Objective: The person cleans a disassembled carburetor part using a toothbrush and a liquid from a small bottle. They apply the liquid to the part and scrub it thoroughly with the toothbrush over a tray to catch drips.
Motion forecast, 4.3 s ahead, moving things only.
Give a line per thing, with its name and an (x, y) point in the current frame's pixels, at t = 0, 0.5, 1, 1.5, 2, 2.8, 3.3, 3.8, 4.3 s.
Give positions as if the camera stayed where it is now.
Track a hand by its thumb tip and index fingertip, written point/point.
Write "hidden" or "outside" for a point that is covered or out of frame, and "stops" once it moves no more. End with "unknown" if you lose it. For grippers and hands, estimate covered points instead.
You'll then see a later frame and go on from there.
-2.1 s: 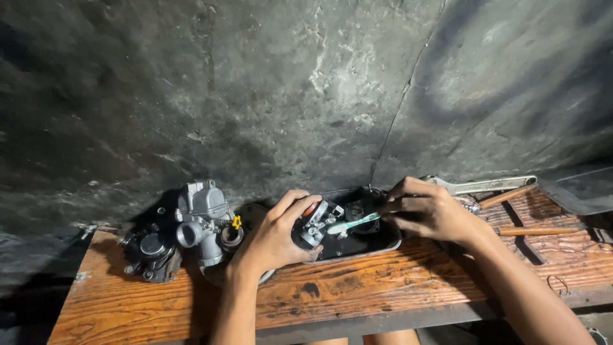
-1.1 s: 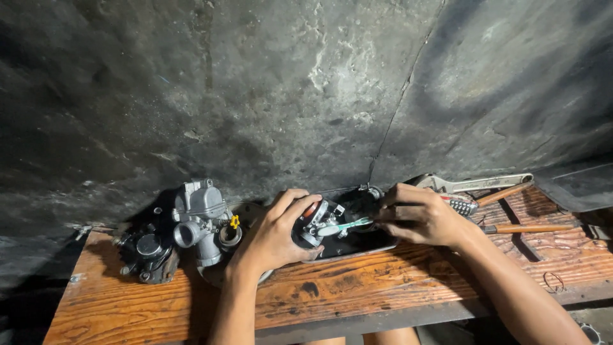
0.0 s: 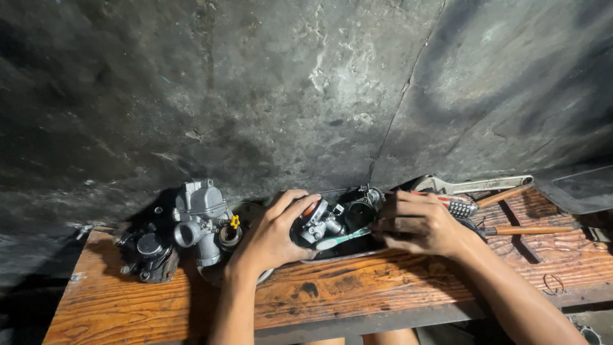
green and white toothbrush: (347, 238) (348, 229) (348, 226) (351, 213) (346, 215) (355, 199) (355, 206) (355, 211) (351, 212)
left hand: (313, 252)/(319, 198) (314, 251)/(318, 199) (311, 253)/(305, 205) (315, 252)/(307, 206) (314, 251)/(306, 205) (319, 245)/(309, 201) (319, 248)/(311, 196) (322, 243)/(298, 204) (316, 250)/(309, 203)
right hand: (377, 232)/(380, 229) (376, 224)/(378, 223) (377, 221)/(381, 219) (382, 215)/(384, 210) (372, 220)/(374, 214) (386, 202)/(388, 198) (385, 206)/(389, 204) (386, 206)/(388, 204) (382, 206)/(382, 207)

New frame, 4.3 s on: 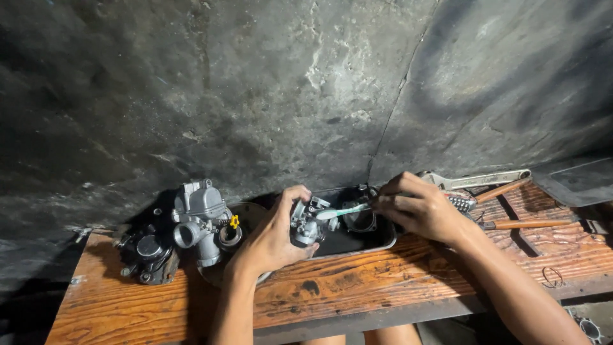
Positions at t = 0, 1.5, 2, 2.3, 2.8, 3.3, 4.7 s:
green and white toothbrush: (349, 211) (357, 218) (358, 220) (358, 221) (359, 223) (369, 210) (344, 210)
left hand: (314, 250)/(306, 202) (302, 243)/(320, 195) (302, 243)/(319, 193) (303, 241)/(318, 192) (321, 250)/(319, 195) (319, 248)/(322, 201) (311, 247)/(307, 184)
right hand: (379, 205)/(379, 205) (392, 214)/(396, 212) (393, 222)/(402, 222) (403, 224)/(413, 225) (391, 220)/(407, 219) (398, 207)/(400, 199) (376, 208)/(375, 205)

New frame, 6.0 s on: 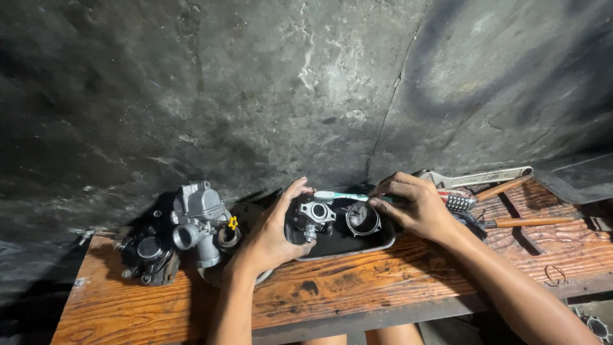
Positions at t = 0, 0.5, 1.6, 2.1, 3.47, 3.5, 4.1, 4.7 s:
green and white toothbrush: (349, 196) (361, 214) (363, 204) (360, 211) (360, 216) (360, 217) (350, 228) (346, 232)
left hand: (310, 246)/(304, 178) (312, 246)/(308, 182) (308, 249)/(309, 186) (310, 251)/(311, 188) (326, 243)/(315, 202) (327, 242)/(315, 202) (329, 229)/(316, 198) (326, 229)/(306, 192)
right hand: (376, 201)/(378, 196) (389, 212)/(389, 206) (390, 206)/(392, 197) (385, 213)/(386, 204) (383, 218)/(399, 211) (383, 217)/(398, 211) (371, 224)/(384, 223) (365, 228)/(378, 223)

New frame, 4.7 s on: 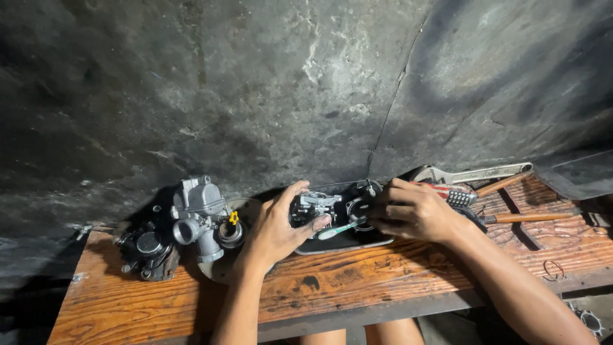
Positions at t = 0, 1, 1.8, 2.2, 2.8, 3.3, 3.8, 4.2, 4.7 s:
green and white toothbrush: (347, 227) (343, 234) (356, 215) (349, 205) (334, 206) (336, 206) (336, 209) (359, 206) (359, 208)
small metal carburetor body: (315, 211) (312, 211) (316, 212) (316, 214) (313, 223) (317, 218) stops
right hand: (366, 223)/(379, 218) (372, 225)/(384, 226) (383, 211)/(397, 207) (383, 199)/(386, 197) (366, 204)/(361, 199) (367, 210)/(357, 199) (368, 209)/(360, 201) (391, 205)/(386, 199) (388, 204)/(383, 198)

